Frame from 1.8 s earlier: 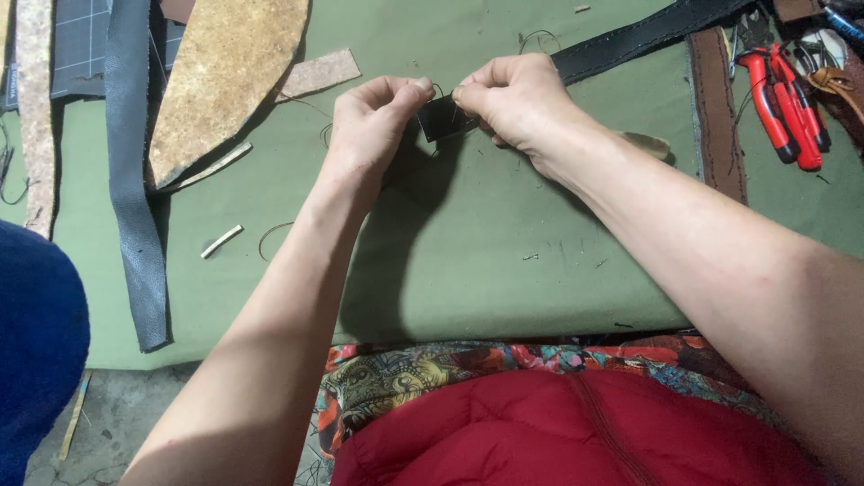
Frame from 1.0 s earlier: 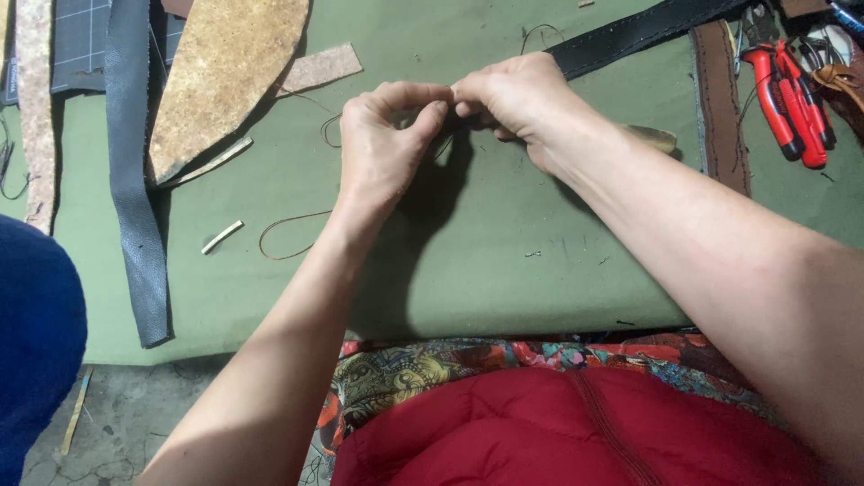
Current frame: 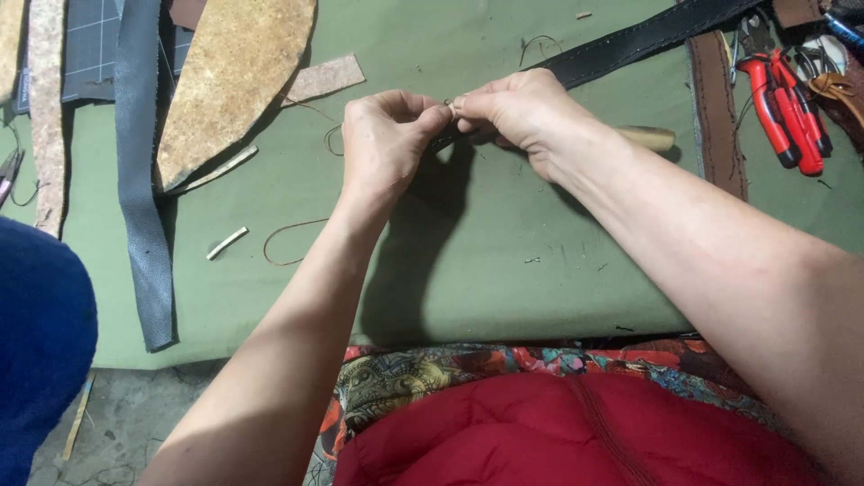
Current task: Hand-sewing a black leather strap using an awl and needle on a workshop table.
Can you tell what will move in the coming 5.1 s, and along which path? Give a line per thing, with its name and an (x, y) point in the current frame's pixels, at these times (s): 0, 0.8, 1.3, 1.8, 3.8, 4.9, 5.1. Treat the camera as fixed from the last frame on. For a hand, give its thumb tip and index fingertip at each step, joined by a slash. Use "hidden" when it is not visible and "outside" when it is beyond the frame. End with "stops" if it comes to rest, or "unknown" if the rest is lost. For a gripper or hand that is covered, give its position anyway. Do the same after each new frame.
brown sewing thread: (328, 142) (329, 137) (329, 136) (328, 138) (551, 172) stops
left hand: (446, 112)/(442, 120) (434, 113)/(435, 126) (433, 114)/(441, 126) (432, 125)/(433, 88) (431, 110)/(429, 111) stops
right hand: (453, 104)/(453, 108) (472, 117)/(473, 109) (453, 128)/(451, 121) (457, 124)/(457, 130) (812, 108)/(804, 107) (773, 37)/(790, 54) (642, 47)/(638, 60)

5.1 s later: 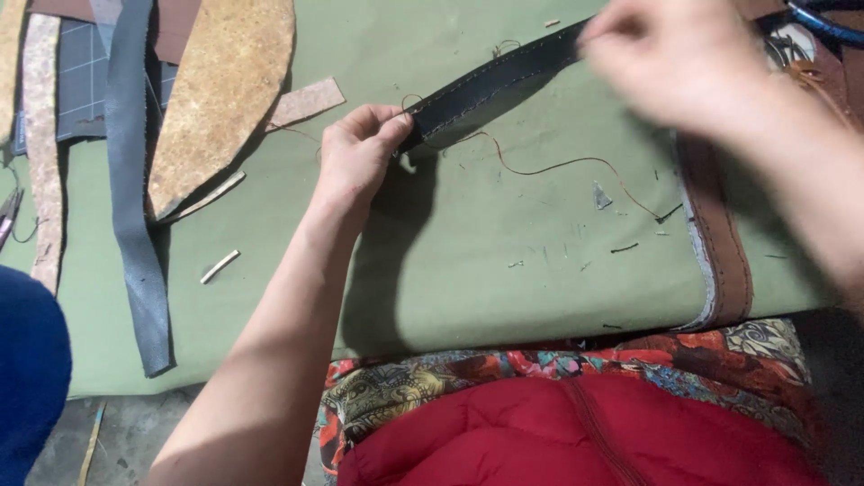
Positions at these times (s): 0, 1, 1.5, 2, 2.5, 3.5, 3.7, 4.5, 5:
black leather strap: (556, 50) (565, 41) (555, 47) (549, 44) (548, 35) (577, 31) (570, 31) (540, 47) (539, 31)
brown sewing thread: (527, 171) (439, 122) (408, 90) (379, 106) (350, 125) (427, 122) (443, 110) (422, 148) (417, 154)
left hand: (408, 120)/(408, 122) (411, 101)/(411, 97) (398, 97)/(409, 107) (370, 103)/(379, 108) (322, 145)/(334, 152) (432, 68)/(431, 78) (422, 82)/(421, 89) (396, 84)/(373, 88) (374, 69)/(349, 77)
right hand: (603, 47)/(600, 60) (447, 115)/(446, 133) (430, 96)/(434, 103) (427, 88)/(426, 94) (428, 84)/(435, 91) (436, 99)/(436, 120) (443, 109)/(432, 139) (439, 163)/(422, 195) (443, 187)/(429, 218)

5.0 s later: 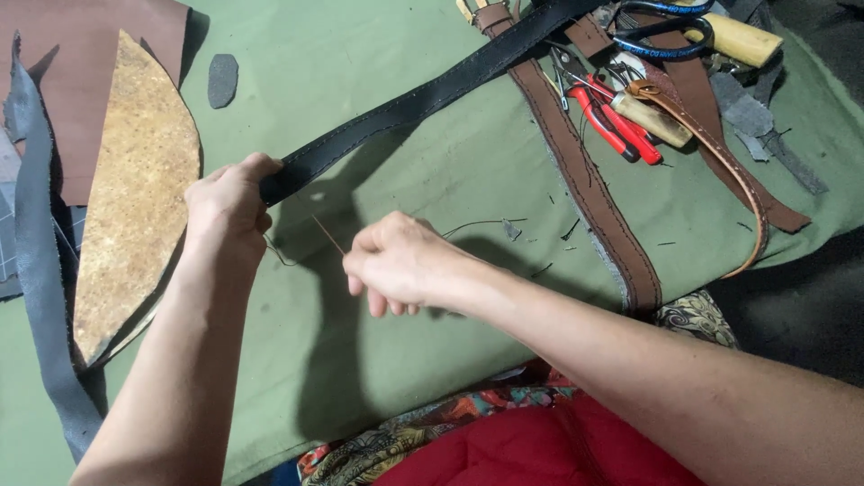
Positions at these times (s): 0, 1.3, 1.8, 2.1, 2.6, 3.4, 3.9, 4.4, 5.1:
black leather strap: (421, 103) (452, 97) (448, 96) (439, 105) (428, 123) (418, 121) (412, 127) (418, 127) (419, 129)
brown sewing thread: (333, 240) (370, 295) (367, 283) (364, 295) (349, 286) (366, 287) (368, 304) (373, 301) (375, 298)
left hand: (280, 167)/(260, 178) (372, 169)/(363, 175) (351, 186)/(353, 191) (313, 191)/(321, 198) (290, 208)/(295, 207) (200, 184)/(214, 192) (283, 203)/(286, 211) (297, 223)/(310, 220) (287, 236)/(291, 242)
right hand: (361, 268)/(356, 298) (356, 155)/(371, 171) (354, 160)/(383, 173) (345, 160)/(373, 174) (322, 164)/(336, 170) (311, 150)/(326, 152) (300, 192)/(319, 192) (320, 194)/(338, 197) (315, 206)/(328, 207)

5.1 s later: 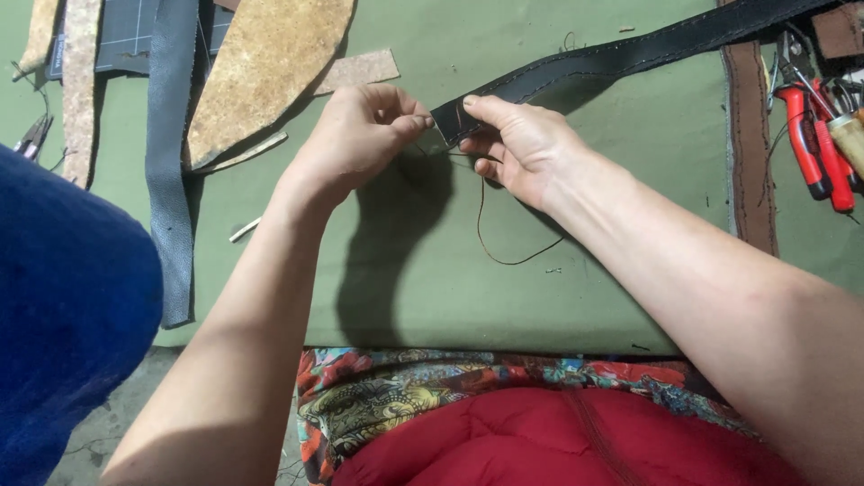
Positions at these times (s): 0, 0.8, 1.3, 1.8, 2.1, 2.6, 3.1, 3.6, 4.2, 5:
black leather strap: (621, 57) (632, 55) (635, 56) (639, 54) (643, 54) (647, 51) (631, 59) (650, 61) (674, 53) (661, 48)
brown sewing thread: (481, 223) (494, 252) (493, 247) (490, 247) (485, 219) (444, 127) (408, 210) (400, 202) (428, 185) (449, 122)
left hand: (425, 120)/(423, 129) (453, 109)/(429, 113) (441, 131)/(440, 137) (439, 129)/(434, 111) (433, 140)/(436, 133) (432, 141)/(436, 146) (364, 257)/(367, 267) (474, 48)/(479, 67) (486, 77)/(473, 83) (438, 52)/(428, 81)
right hand: (463, 101)/(473, 108) (473, 97)/(477, 99) (472, 101)/(489, 105) (470, 101)/(483, 102) (476, 102)/(480, 102) (486, 84)/(480, 89) (468, 80)/(469, 71) (481, 83)/(481, 79) (484, 58)/(488, 77) (471, 46)/(479, 72)

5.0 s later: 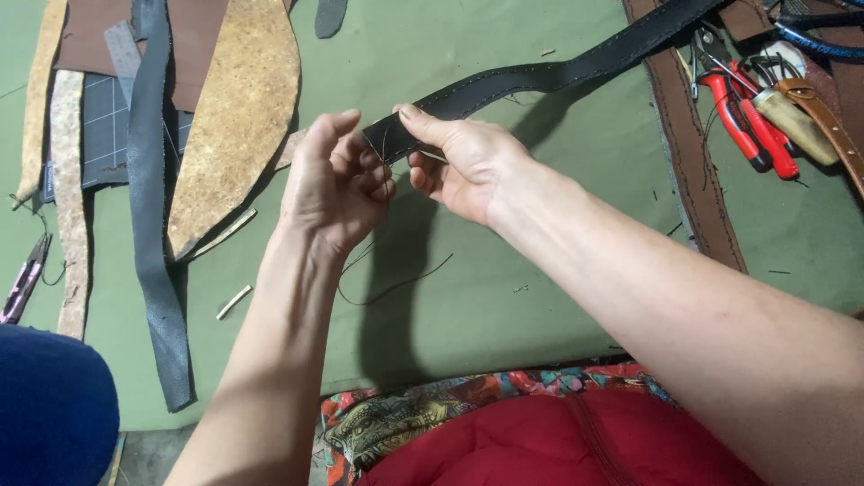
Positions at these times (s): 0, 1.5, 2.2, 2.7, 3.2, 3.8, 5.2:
black leather strap: (559, 77) (580, 84) (560, 81) (562, 84) (563, 87) (550, 82) (549, 83)
wooden-handled awl: (790, 120) (790, 120) (790, 120) (790, 120) (790, 120) hidden (792, 64)
brown sewing thread: (378, 182) (275, 185) stops
left hand: (364, 119)/(363, 144) (318, 130)/(311, 104) (395, 148)/(396, 145) (409, 143)/(400, 141) (404, 160)/(412, 146) (398, 161)/(397, 150) (398, 157)/(394, 149)
right hand: (393, 108)/(410, 125) (426, 111)/(437, 116) (424, 121)/(419, 123) (419, 122)/(421, 129) (420, 130)/(424, 137) (681, 89)/(677, 85) (794, 43)/(792, 44)

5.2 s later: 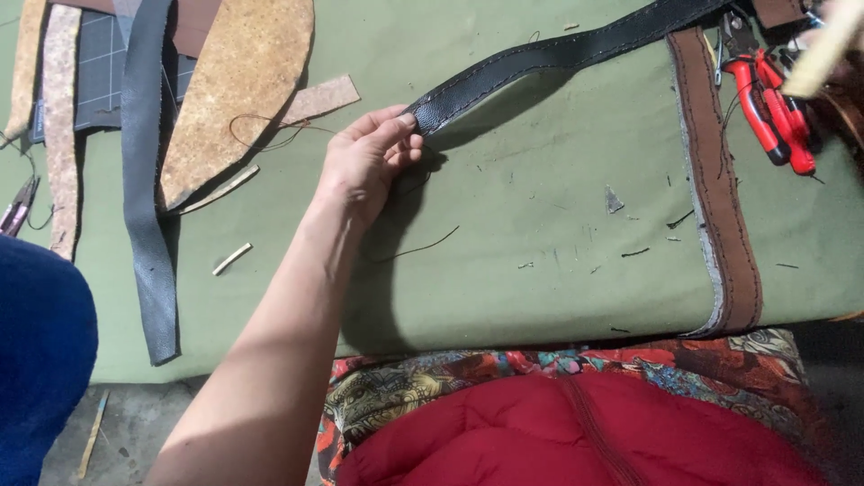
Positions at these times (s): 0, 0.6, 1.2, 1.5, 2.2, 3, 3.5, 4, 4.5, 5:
black leather strap: (578, 50) (567, 51) (570, 51) (568, 51) (563, 54) (575, 58) stops
wooden-handled awl: (823, 54) (460, 180) (467, 181) (465, 181) (487, 178) (479, 197) (465, 192) (459, 158) stops
brown sewing thread: (286, 134) (286, 134) (286, 134) (286, 134) (286, 134) (286, 134) (286, 134) (286, 134) (391, 131) (407, 115)
left hand: (414, 118)/(409, 111) (412, 120)/(409, 111) (416, 125)/(410, 114) (408, 116)/(413, 117) (421, 129)/(415, 119) (413, 136)/(421, 130) (419, 136)/(410, 121) (397, 104)/(424, 78) (425, 117)/(419, 127) (414, 93)/(404, 105)
right hand: (825, 35)/(822, 36) (445, 132)/(431, 83) (459, 137)/(438, 86) (451, 130)/(437, 85) (448, 132)/(433, 88) (447, 139)/(435, 117) (438, 158)/(431, 106) (452, 165)/(445, 99) (445, 156)/(448, 107) (447, 155)/(434, 109)

